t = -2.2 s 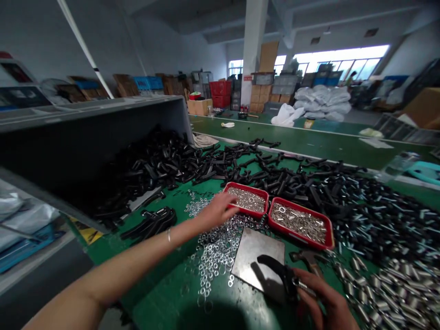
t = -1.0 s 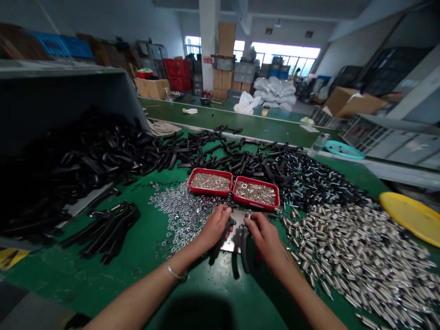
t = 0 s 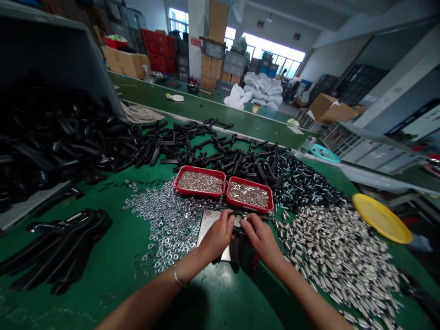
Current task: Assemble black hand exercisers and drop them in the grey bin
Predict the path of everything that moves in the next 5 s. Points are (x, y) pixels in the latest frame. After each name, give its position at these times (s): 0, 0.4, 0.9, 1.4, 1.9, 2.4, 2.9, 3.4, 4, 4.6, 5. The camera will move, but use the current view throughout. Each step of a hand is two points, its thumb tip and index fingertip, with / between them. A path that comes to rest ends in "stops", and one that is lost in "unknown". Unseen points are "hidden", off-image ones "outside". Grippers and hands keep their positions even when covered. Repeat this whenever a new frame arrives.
black hand exerciser: (239, 243) (237, 254) (223, 242) (223, 242) (223, 242) (223, 243) (223, 243) (226, 242) (223, 244) (228, 239) (222, 238)
curved black plastic handle: (219, 254) (216, 255) (213, 256) (213, 256) (213, 256) (212, 258) (212, 258) (209, 263) (216, 259) (222, 256) (217, 257)
wooden-handled hammer: (271, 238) (271, 238) (271, 238) (271, 238) (275, 248) (279, 258) (282, 266) (278, 253) (255, 258) (310, 248) (310, 248)
red-handled awl: (255, 262) (255, 262) (255, 262) (255, 262) (255, 262) (255, 262) (255, 262) (255, 262) (255, 262) (255, 262) (277, 243)
left hand: (233, 218)/(234, 216) (238, 234)/(241, 230) (232, 210)/(227, 211) (239, 192)/(238, 194) (228, 204)/(229, 203) (223, 229)/(221, 231) (223, 230)/(221, 234) (227, 234)/(225, 237) (224, 249)/(218, 218) (221, 240)/(218, 224) (216, 241)/(216, 230)
right hand: (243, 222)/(243, 227) (240, 231)/(237, 238) (251, 197)/(250, 197) (249, 191)/(246, 192) (245, 219)/(243, 221) (237, 222)/(237, 225) (253, 228)/(255, 226) (265, 241)/(264, 236) (250, 254)/(248, 254) (282, 246)/(269, 234) (266, 239)/(264, 235)

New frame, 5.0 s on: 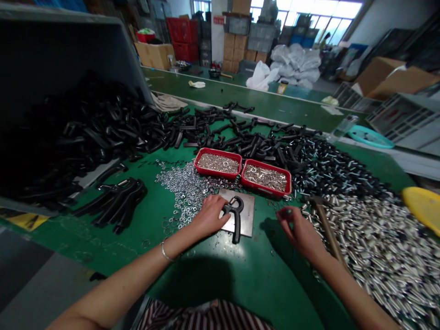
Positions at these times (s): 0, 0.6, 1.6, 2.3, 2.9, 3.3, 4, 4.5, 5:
red-handled awl: (289, 220) (249, 195) (274, 212) hidden hidden hidden (275, 214) stops
left hand: (229, 214)/(229, 206) (231, 217)/(227, 208) (229, 202)/(228, 192) (210, 159)/(211, 161) (233, 206)/(230, 207) (226, 218)/(236, 211) (212, 161)/(216, 161) (210, 161)/(212, 162) (210, 161)/(211, 161)
right hand: (278, 218)/(276, 214) (245, 198)/(248, 199) (276, 203)/(278, 202) (227, 169)/(228, 167) (233, 163)/(230, 163) (232, 162)/(231, 162) (235, 211)/(233, 212) (233, 214)/(231, 215) (323, 230)/(329, 233)

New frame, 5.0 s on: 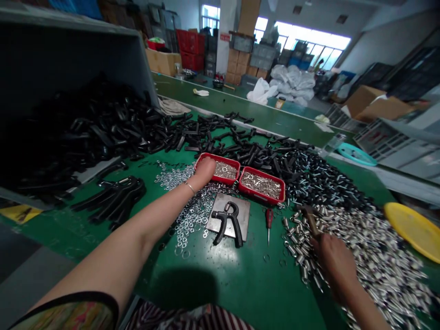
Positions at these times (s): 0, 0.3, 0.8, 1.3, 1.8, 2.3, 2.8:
wooden-handled hammer: (321, 246) (327, 234) (267, 233) (261, 236) (268, 241) (271, 242) (272, 241)
left hand: (210, 165)/(211, 166) (210, 166)/(211, 166) (210, 165)/(211, 165) (210, 164)/(212, 164) (223, 186)/(225, 186) (231, 199)/(231, 202) (231, 199)/(230, 202)
right hand: (313, 237)/(318, 240) (314, 231)/(320, 230) (262, 238)/(258, 215) (257, 233)/(254, 218) (264, 226)/(265, 215) stops

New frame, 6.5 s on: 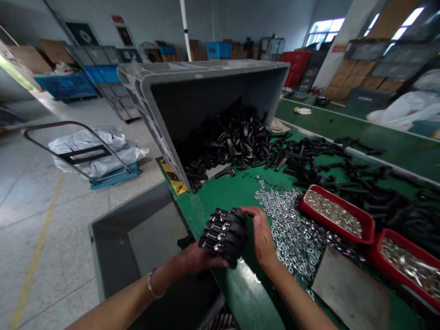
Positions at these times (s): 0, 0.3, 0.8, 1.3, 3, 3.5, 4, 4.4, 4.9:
bunch of black hand exercisers: (225, 235) (233, 240) (236, 248) (164, 244) (185, 237) hidden hidden hidden hidden
left hand: (228, 265)/(231, 251) (241, 281)/(246, 264) unknown
right hand: (257, 217)/(244, 208) (257, 213)/(237, 220) (256, 221)/(241, 223) (191, 257)/(188, 244) (168, 318)/(164, 316) unknown

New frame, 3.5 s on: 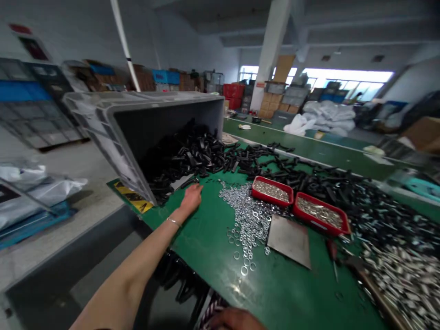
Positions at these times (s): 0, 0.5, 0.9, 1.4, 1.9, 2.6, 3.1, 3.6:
silver metal spring: hidden hidden (353, 253) (358, 248) (328, 245) (326, 250) (319, 229) (322, 242)
left hand: (202, 193)/(208, 186) (241, 214)/(244, 215) (241, 212)/(238, 214) (294, 228)/(286, 226) (325, 247)/(317, 244) (322, 253)/(325, 251) (264, 215)/(267, 212) (203, 183)/(201, 184)

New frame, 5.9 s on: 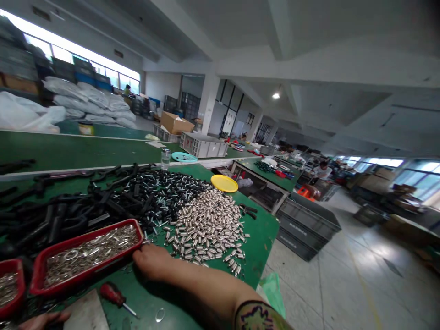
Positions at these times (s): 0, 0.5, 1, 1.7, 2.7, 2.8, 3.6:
silver metal spring: hidden outside outside outside outside outside (8, 327)
right hand: (144, 266)/(144, 262) (127, 268)/(123, 268) (70, 315)/(72, 321) (110, 284)/(106, 282) outside/(43, 309) outside/(45, 308) outside/(54, 329)

